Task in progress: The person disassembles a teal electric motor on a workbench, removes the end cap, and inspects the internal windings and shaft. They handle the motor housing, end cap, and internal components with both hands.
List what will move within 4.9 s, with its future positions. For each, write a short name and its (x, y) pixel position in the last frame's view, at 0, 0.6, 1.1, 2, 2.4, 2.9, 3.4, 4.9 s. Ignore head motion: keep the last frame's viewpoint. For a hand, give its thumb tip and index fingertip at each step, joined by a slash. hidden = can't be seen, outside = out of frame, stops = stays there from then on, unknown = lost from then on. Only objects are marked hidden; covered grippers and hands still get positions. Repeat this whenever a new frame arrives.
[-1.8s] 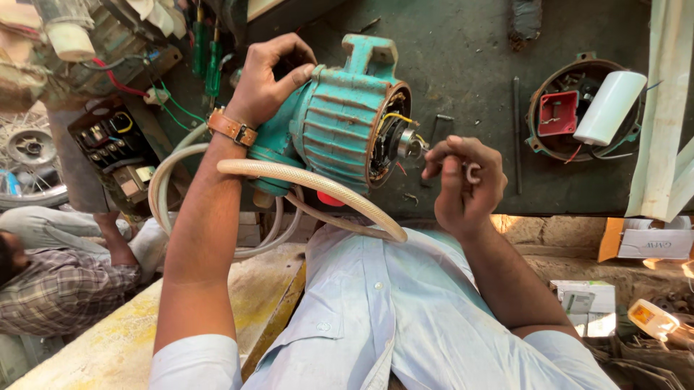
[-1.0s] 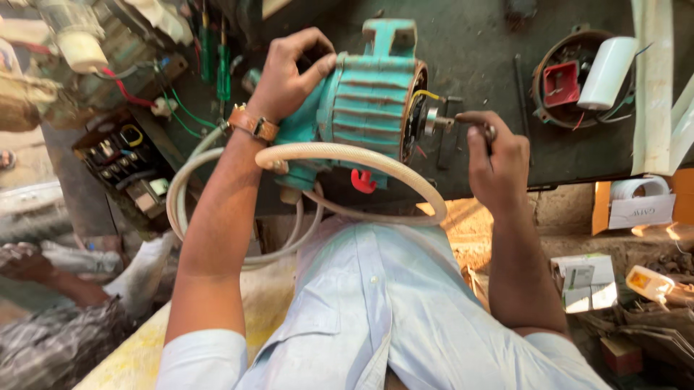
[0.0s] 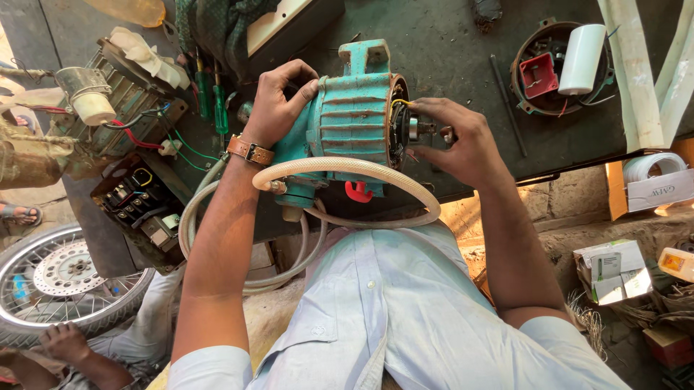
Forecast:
teal electric pump motor with hose: (345, 124) (343, 126) (343, 125) (343, 128) (343, 131) (342, 132) (335, 140) (338, 139)
small steel wrench: (445, 133) (442, 134) (440, 135) (442, 136) (440, 137) (427, 144) (516, 170) (525, 203)
left hand: (319, 83)/(316, 81) (317, 84)/(314, 81) (316, 84)/(314, 81) (316, 83)/(309, 81) (316, 86)/(310, 84) (311, 87)/(307, 88) stops
right hand: (410, 152)/(412, 105) (407, 149)/(407, 106) (409, 149)/(410, 107) (411, 153)/(411, 108) (407, 150)/(409, 109) (406, 151)/(405, 109) (489, 150)/(493, 158) (498, 176)/(506, 190)

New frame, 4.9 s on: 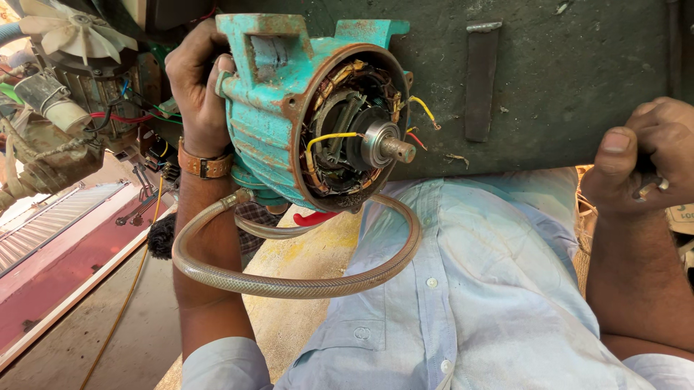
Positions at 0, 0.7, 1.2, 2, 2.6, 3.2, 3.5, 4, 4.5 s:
small steel wrench: (648, 190) (649, 183) (647, 180) (629, 178) (626, 178) (666, 170) (474, 197) (420, 218) (408, 214)
left hand: (227, 60)/(240, 36) (225, 62)/(241, 33) (227, 59)/(240, 36) (227, 57)/(239, 35) (227, 57)/(240, 33) (234, 46)/(236, 43) stops
right hand: (614, 132)/(629, 151) (607, 129)/(625, 144) (611, 130)/(623, 138) (603, 133)/(621, 142) (595, 133)/(618, 146) (605, 124)/(625, 130) (407, 160)/(419, 122) (373, 195)/(360, 174) (371, 208)/(357, 174)

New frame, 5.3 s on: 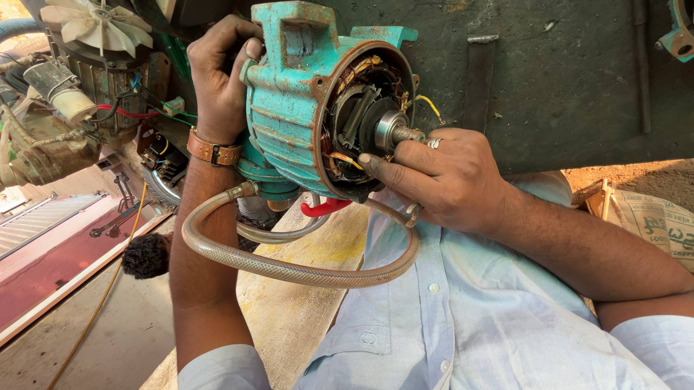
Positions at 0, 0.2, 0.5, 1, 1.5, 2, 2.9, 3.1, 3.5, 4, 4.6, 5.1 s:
teal electric pump motor with hose: (310, 115) (310, 114) (312, 114) (313, 114) (315, 110) (328, 96) (353, 69) (351, 68) (352, 70) (354, 66) (354, 65) (357, 59)
small steel wrench: (419, 197) (424, 204) (489, 176) (455, 171) (428, 159) (452, 147) (464, 120) (466, 123) (458, 118) (471, 105) (463, 129) (466, 116)
right hand: (376, 200)/(371, 165) (381, 197)/(375, 164) (424, 157)/(436, 102) (395, 171)/(389, 106) (380, 155)/(372, 106) (398, 145)/(386, 102) (408, 124)/(407, 81) (414, 125)/(410, 81) (401, 125)/(396, 80) (408, 119)/(418, 74) (403, 132)/(409, 82) (403, 125)/(412, 79)

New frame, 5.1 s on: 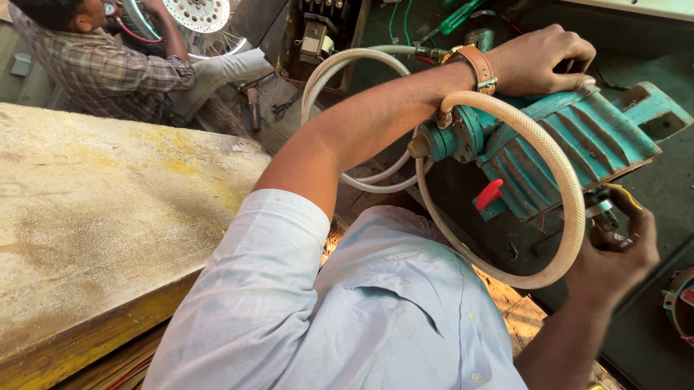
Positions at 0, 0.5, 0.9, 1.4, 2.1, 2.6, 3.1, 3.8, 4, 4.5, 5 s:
small steel wrench: (622, 242) (623, 243) (626, 245) (624, 246) (615, 243) (618, 243) (618, 238) (609, 246) (609, 246) (618, 244) (618, 242)
left hand: (599, 84)/(572, 78) (604, 83)/(572, 76) (606, 82)/(586, 72) (606, 85)/(589, 76) (604, 83)/(576, 77) (606, 82)/(581, 76) (602, 82)/(576, 76) (605, 84)/(580, 76) (607, 85)/(581, 75) (609, 86)/(587, 76) (606, 85)/(594, 71)
right hand: (566, 208)/(611, 197) (567, 210)/(607, 197) (566, 207)/(611, 192) (572, 212)/(611, 198) (569, 211)/(610, 196) (564, 213)/(612, 198) (565, 208)/(612, 195) (565, 214)/(614, 197) (569, 211)/(617, 197) (568, 224)/(605, 208) (562, 218)/(611, 201)

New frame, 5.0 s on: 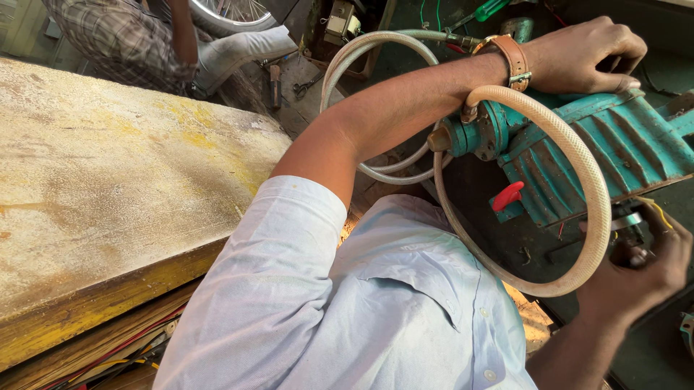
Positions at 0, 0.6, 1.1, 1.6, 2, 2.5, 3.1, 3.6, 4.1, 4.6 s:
teal electric pump motor with hose: (586, 155) (585, 157) (587, 158) (586, 156) (588, 154) (589, 154) (580, 157) (548, 142) (552, 142) (553, 147)
small steel wrench: (640, 258) (642, 263) (635, 263) (613, 252) (618, 263) (617, 266) (614, 266) (582, 250) (621, 256) (608, 257)
left hand: (652, 89)/(639, 72) (650, 92)/(634, 77) (639, 90)/(614, 78) (640, 87)/(611, 76) (646, 88)/(613, 75) (649, 88)/(619, 75) (630, 90)/(619, 74) (612, 76)/(598, 70) (612, 78)/(603, 69) (617, 79)/(608, 68)
right hand: (583, 227)/(639, 214) (590, 231)/(640, 216) (583, 225)/(639, 213) (581, 217)/(642, 207) (584, 222)/(644, 212) (585, 219)/(643, 207) (596, 222)/(640, 206) (575, 232)/(647, 216) (628, 254)/(682, 238) outside

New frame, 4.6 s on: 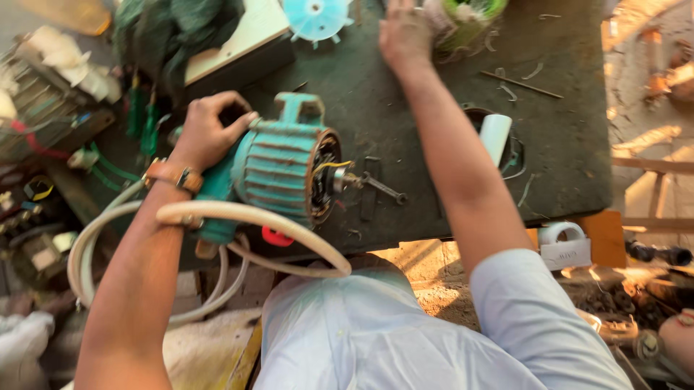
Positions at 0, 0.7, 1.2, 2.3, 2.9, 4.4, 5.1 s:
red and yellow handled pliers: hidden (407, 57) (525, 220) (594, 224) (661, 301) outside outside
left hand: (255, 115)/(247, 113) (256, 114)/(252, 110) (211, 76)/(205, 78) (603, 245)/(591, 249) outside outside outside
right hand: (371, 6)/outside (398, 82)/(389, 77) (497, 229)/(498, 223) (592, 239)/(589, 229) (650, 291)/(647, 303) outside outside

